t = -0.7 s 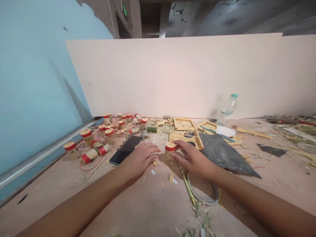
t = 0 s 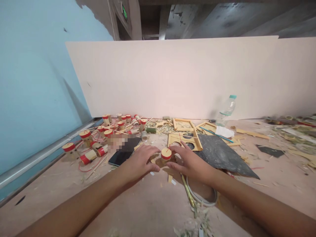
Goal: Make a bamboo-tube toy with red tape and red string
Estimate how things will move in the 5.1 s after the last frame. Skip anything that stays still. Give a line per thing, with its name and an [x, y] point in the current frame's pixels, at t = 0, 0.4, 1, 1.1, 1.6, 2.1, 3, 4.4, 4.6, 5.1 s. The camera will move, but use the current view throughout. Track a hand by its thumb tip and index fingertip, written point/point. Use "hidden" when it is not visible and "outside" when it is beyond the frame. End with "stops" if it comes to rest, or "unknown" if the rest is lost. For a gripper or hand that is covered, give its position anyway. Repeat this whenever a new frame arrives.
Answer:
bamboo tube with red tape and red string: [166, 157] [165, 157] [165, 156] [164, 156] [155, 152] [156, 151] [162, 156] stops
left hand: [161, 168]/[162, 155] [161, 160]/[162, 145] [169, 161]/[168, 145] [168, 158]/[167, 146] [157, 152]/[158, 143] [159, 151]/[160, 142] [156, 152]/[160, 155] [152, 149]/[150, 153] stops
right hand: [166, 164]/[165, 156] [168, 154]/[166, 142] [166, 156]/[174, 163] [165, 160]/[173, 165] [171, 149]/[174, 149] [171, 148]/[174, 149] [170, 153]/[173, 154] [171, 151]/[179, 159] [171, 151]/[180, 161] [170, 152]/[180, 162]

